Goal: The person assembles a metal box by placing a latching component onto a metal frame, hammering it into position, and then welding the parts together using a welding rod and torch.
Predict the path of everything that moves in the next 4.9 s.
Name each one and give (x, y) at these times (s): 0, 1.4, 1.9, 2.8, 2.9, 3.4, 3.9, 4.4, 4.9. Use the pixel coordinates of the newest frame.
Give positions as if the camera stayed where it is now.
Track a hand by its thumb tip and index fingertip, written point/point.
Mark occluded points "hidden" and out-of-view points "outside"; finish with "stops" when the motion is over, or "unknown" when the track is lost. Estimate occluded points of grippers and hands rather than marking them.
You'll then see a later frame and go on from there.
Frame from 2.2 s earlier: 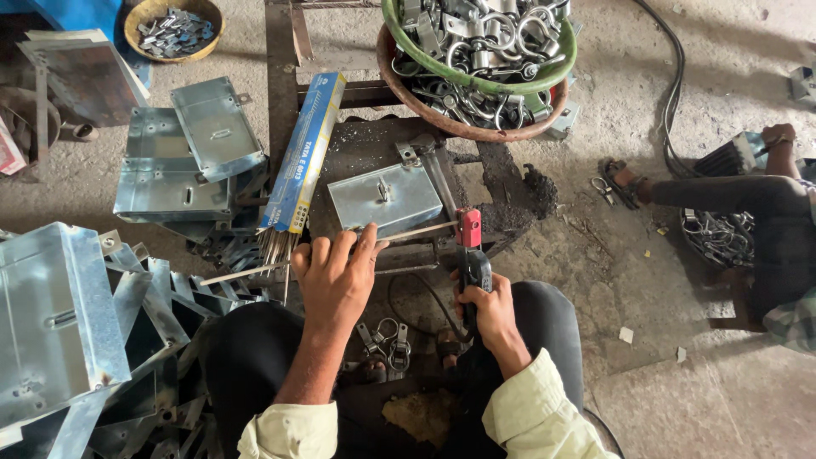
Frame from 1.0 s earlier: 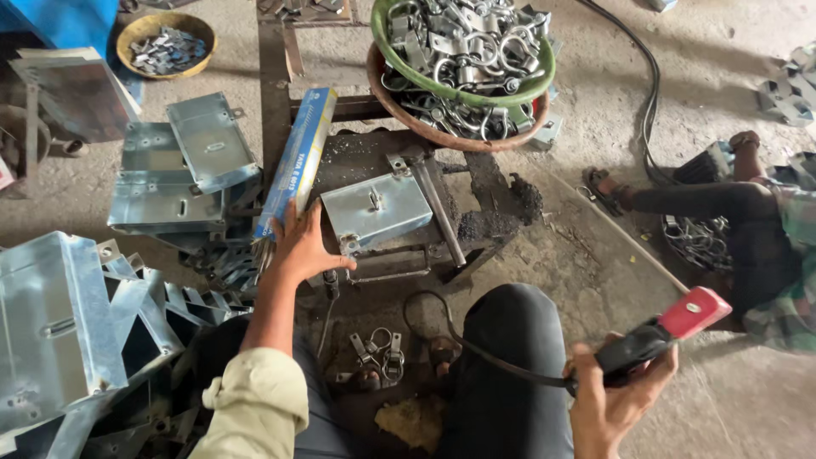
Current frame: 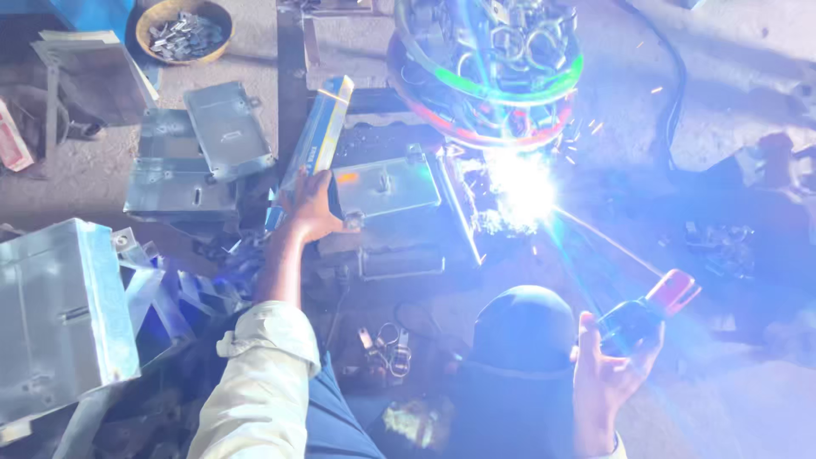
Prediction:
red and black welding electrode holder: (645, 315) (532, 303) (557, 301) (547, 291) (549, 293) (518, 313) (524, 314) (522, 316) (520, 309)
thin welding rod: (608, 241) (467, 215) (519, 227) (472, 213) (477, 217) (457, 224) (470, 232) (460, 222) (457, 220)
left hand: (357, 234)/(326, 169) (285, 234)/(265, 230) (284, 231)/(268, 229) (286, 232)/(272, 229) (289, 232)/(274, 232) (290, 233)/(277, 230) (295, 234)/(280, 231) stops
right hand: (585, 321)/(643, 304) (492, 337)/(547, 290) (509, 329)/(562, 292) (513, 318)/(533, 298) (516, 316)/(532, 297) (480, 342)/(533, 294) (490, 347)/(529, 297) (484, 342)/(538, 294) (487, 337)/(535, 288)

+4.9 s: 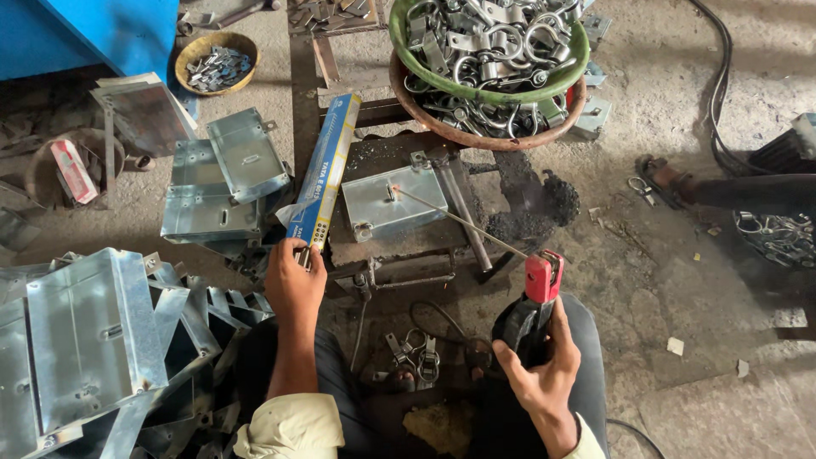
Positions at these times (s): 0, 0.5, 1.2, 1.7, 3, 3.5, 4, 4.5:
red and black welding electrode holder: (534, 310) (564, 296) (537, 310) (543, 310) (573, 291) (472, 407) (430, 379) (418, 374)
thin welding rod: (463, 223) (482, 221) (467, 222) (475, 228) (522, 218) (448, 302) (398, 268) (388, 276)
left hand: (315, 246)/(301, 244) (317, 245)/(302, 245) (318, 247)/(304, 246) (320, 245)/(305, 245) (321, 246)/(308, 246) (304, 258)/(291, 258) (291, 242)/(276, 240) (288, 245)/(277, 245)
right hand: (501, 340)/(550, 287) (560, 310)/(553, 307) (501, 341)/(551, 286) (508, 343)/(556, 291) (558, 317)/(562, 294) (453, 394)/(466, 365) (426, 413)/(433, 382) (417, 412)/(414, 378)

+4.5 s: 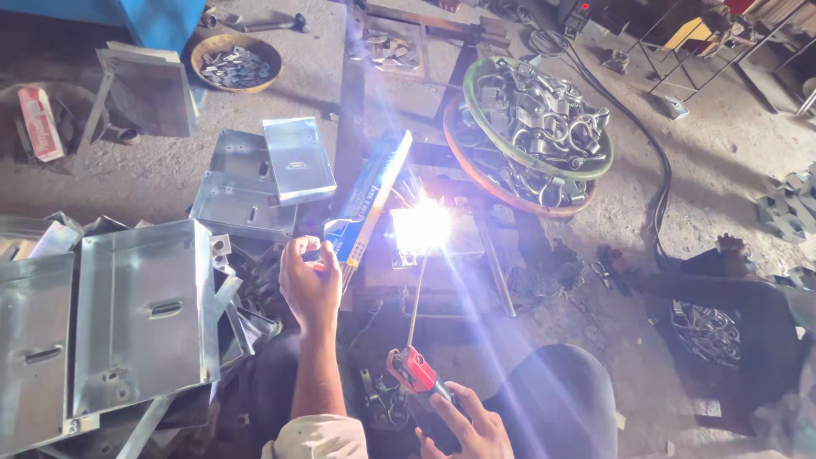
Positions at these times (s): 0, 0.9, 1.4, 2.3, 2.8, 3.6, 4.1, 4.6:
red and black welding electrode holder: (433, 393) (415, 382) (415, 388) (404, 369) (405, 371) (392, 376) (408, 392) (697, 381)
thin welding rod: (417, 296) (412, 290) (413, 285) (406, 278) (407, 280) (397, 289) (402, 288) (677, 292)
left hand: (325, 246)/(313, 243) (325, 248)/(312, 247) (327, 248)/(312, 245) (326, 247)/(311, 244) (326, 247)/(311, 247) (323, 247)/(308, 246) (317, 246)/(304, 244) (393, 268)/(378, 228)
right hand: (424, 430)/(435, 395) (407, 428)/(422, 382) (404, 429)/(418, 386) (392, 419)/(403, 368) (393, 421)/(404, 369) (392, 423)/(389, 380) (407, 430)/(405, 393) (696, 426)/(692, 371)

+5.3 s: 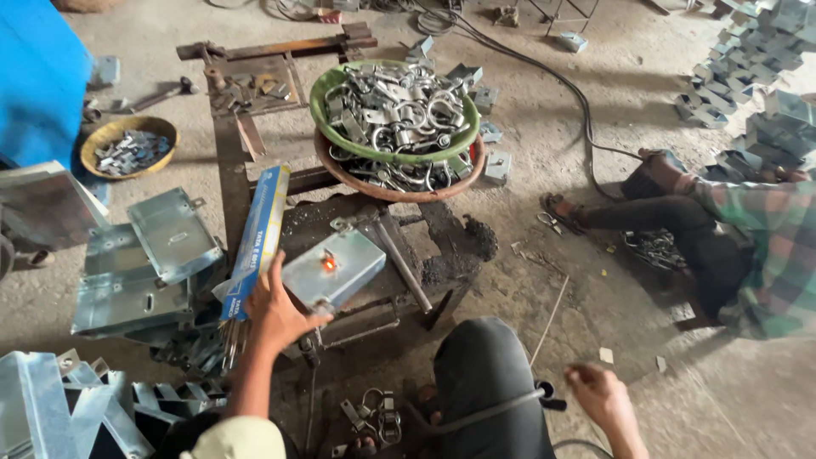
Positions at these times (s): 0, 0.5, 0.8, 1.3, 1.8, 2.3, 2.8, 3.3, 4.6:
galvanized metal box with tabs: (333, 270) (270, 219) outside hidden hidden hidden hidden hidden hidden
galvanized metal box with tabs: (173, 235) (173, 235) (173, 235) (173, 235) (178, 232) (208, 254) (343, 296) (353, 303) (339, 315)
left hand: (328, 318)/(277, 255) (262, 259)/(253, 264) (296, 90)/(231, 45) (195, 293)/(164, 284) (210, 271)/(199, 255) (143, 298)/(159, 278) (370, 344)/(383, 328) (379, 357)/(377, 351) (334, 316)/(340, 298)
right hand: (567, 367)/(567, 367) (433, 359)/(425, 354) (424, 364)/(416, 362) (406, 343)/(402, 334) (346, 317)/(343, 310) (349, 291)/(346, 283) (390, 247)/(392, 224) (386, 138)/(401, 113) (360, 301)/(351, 307)

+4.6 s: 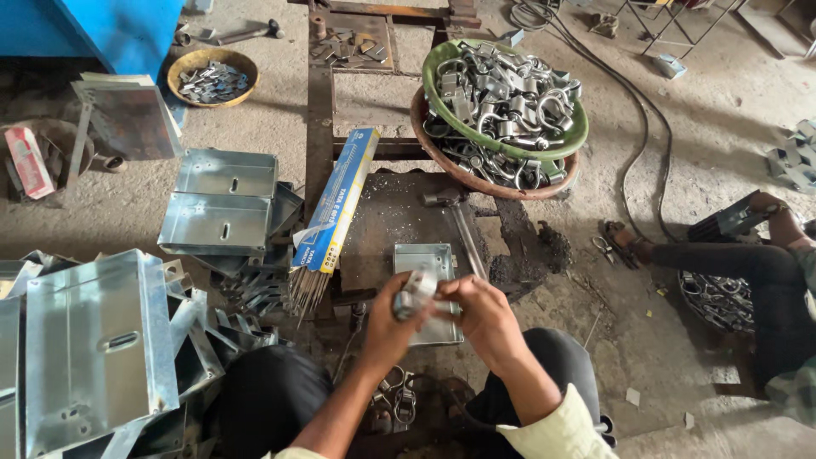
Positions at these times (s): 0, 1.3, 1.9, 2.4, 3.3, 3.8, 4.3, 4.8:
galvanized metal box with tabs: (427, 293) (429, 288) (429, 290) (432, 288) (430, 284) (435, 290) (430, 276) (417, 223)
steel ring latch: (416, 296) (422, 293) (431, 293) (440, 295) (437, 289) (431, 297) (430, 279) hidden
metal-handled ball-peen hammer: (467, 242) (472, 242) (489, 255) (539, 368) (721, 410) (545, 304) (514, 324) (540, 293)
left hand: (426, 293)/(428, 277) (428, 325)/(430, 324) (451, 347)/(437, 315) (452, 341)/(443, 324) (453, 342)/(444, 314) (455, 347)/(437, 327) (464, 306)/(442, 304) (422, 175)/(404, 203)
right hand: (460, 286)/(446, 290) (480, 288)/(497, 270) (485, 311)/(486, 297) (534, 399)/(527, 366) (529, 330)/(543, 292) (530, 323)/(533, 285) (506, 332)/(519, 298) (521, 318)/(545, 295)

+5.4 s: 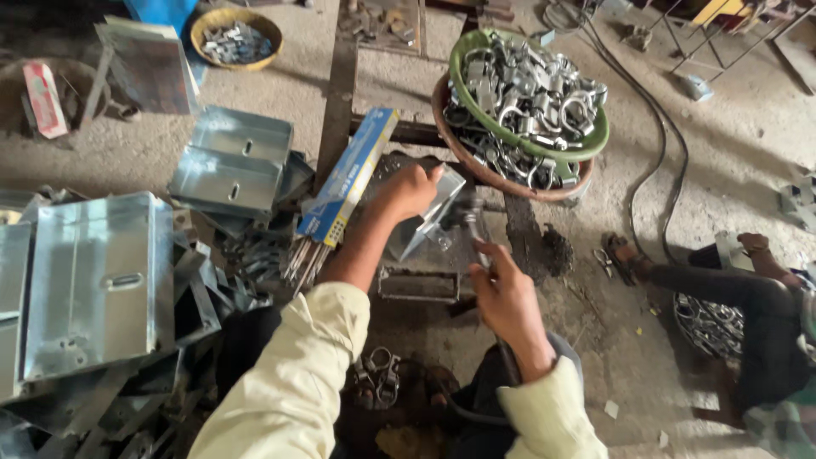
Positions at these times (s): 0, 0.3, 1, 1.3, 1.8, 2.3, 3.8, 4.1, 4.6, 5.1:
red and black welding electrode holder: hidden hidden hidden hidden hidden hidden (599, 322) (605, 327) (554, 345) (530, 347)
thin welding rod: (585, 337) (585, 337) (585, 337) (585, 337) (585, 337) (585, 337) (581, 260) (588, 267) (507, 253) (478, 260)
galvanized metal box with tabs: (427, 213) (427, 208) (428, 206) (428, 203) (410, 208) (409, 217) stops
left hand: (440, 162)/(420, 188) (442, 164)/(422, 189) (444, 161)/(424, 188) (444, 157)/(425, 188) (399, 250)/(386, 270) (406, 211)/(410, 194) (398, 203)/(407, 191) stops
right hand: (479, 264)/(484, 239) (472, 267)/(478, 243) (477, 269)/(481, 244) (467, 279)/(473, 252) (469, 249)/(470, 228) (592, 397)/(593, 402) (547, 335)/(612, 325) (551, 338)/(622, 333) (509, 357)/(569, 348) (488, 366)/(545, 352)

